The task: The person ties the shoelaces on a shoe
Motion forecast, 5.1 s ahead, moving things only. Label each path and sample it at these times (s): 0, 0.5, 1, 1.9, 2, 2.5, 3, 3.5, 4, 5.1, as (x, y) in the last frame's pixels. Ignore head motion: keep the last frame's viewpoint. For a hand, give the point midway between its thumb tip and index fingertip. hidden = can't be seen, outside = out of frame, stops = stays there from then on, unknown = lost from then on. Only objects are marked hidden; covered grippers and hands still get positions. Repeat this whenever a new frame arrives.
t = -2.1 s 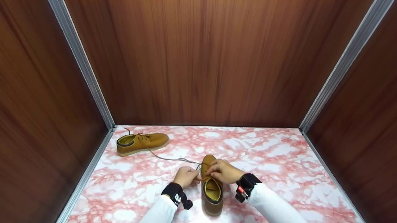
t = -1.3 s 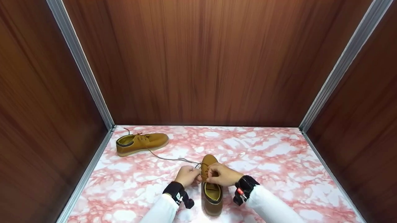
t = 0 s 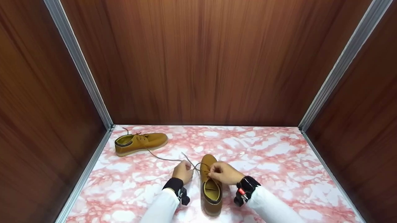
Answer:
brown shoelace: (203, 170) (203, 171) (204, 171) (203, 170) (203, 171) (204, 171) (205, 172) (208, 173) stops
left hand: (194, 166) (197, 172) (195, 174) (196, 167) (196, 167) (196, 166) (200, 169) (207, 172) (214, 184) (210, 171)

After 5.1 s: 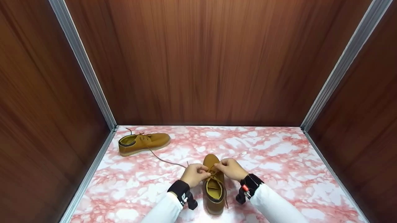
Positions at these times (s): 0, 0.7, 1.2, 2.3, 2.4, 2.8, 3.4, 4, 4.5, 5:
right hand: (220, 166) (219, 163) (228, 163) (224, 179) (224, 179) (226, 178) (224, 176) (224, 176) (222, 174) (219, 172)

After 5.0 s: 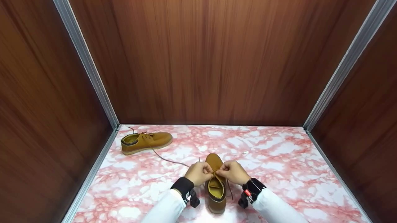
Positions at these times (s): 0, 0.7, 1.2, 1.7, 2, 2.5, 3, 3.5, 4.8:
right hand: (221, 171) (220, 170) (221, 170) (222, 172) (222, 172) (220, 171) (221, 172) (221, 172) (220, 181)

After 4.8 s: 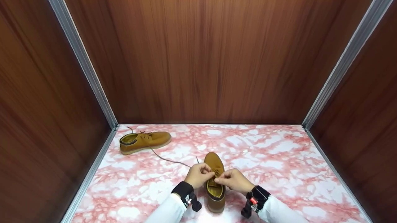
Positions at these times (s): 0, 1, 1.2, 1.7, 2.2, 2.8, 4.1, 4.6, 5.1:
left hand: (215, 171) (215, 170) (214, 170) (212, 167) (208, 166) (205, 167) (203, 171) stops
right hand: (219, 180) (220, 176) (222, 173) (226, 169) (230, 170) (233, 168) (230, 171) (236, 172) (235, 175)

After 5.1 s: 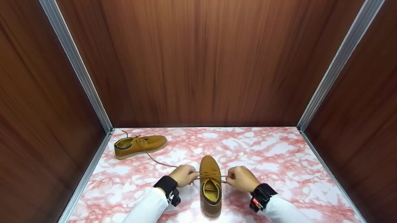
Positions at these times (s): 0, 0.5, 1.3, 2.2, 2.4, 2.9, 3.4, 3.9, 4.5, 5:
left hand: (199, 175) (199, 176) (195, 177) (191, 179) (190, 179) (191, 181) (195, 180) (190, 180) (199, 187) (208, 185)
right hand: (231, 178) (234, 176) (238, 176) (242, 175) (243, 175) (241, 179) (233, 180) (232, 177) (225, 185) (221, 189)

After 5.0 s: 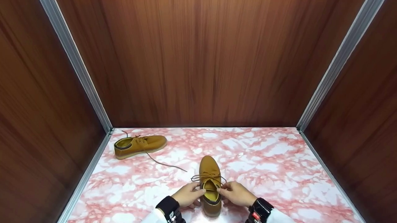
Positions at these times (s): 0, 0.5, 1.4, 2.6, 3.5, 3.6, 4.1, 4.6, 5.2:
tan leather shoe: (210, 186) (211, 187) (212, 183) (227, 145) (226, 147) stops
brown shoelace: (210, 177) (210, 177) (211, 173) (226, 142) (224, 139) stops
left hand: (208, 185) (209, 185) (212, 181) (228, 150) (226, 146) (225, 146) (223, 149) (218, 149) (186, 148)
right hand: (221, 189) (221, 188) (221, 187) (239, 149) (236, 145) (236, 145) (235, 146) (234, 149) (232, 152)

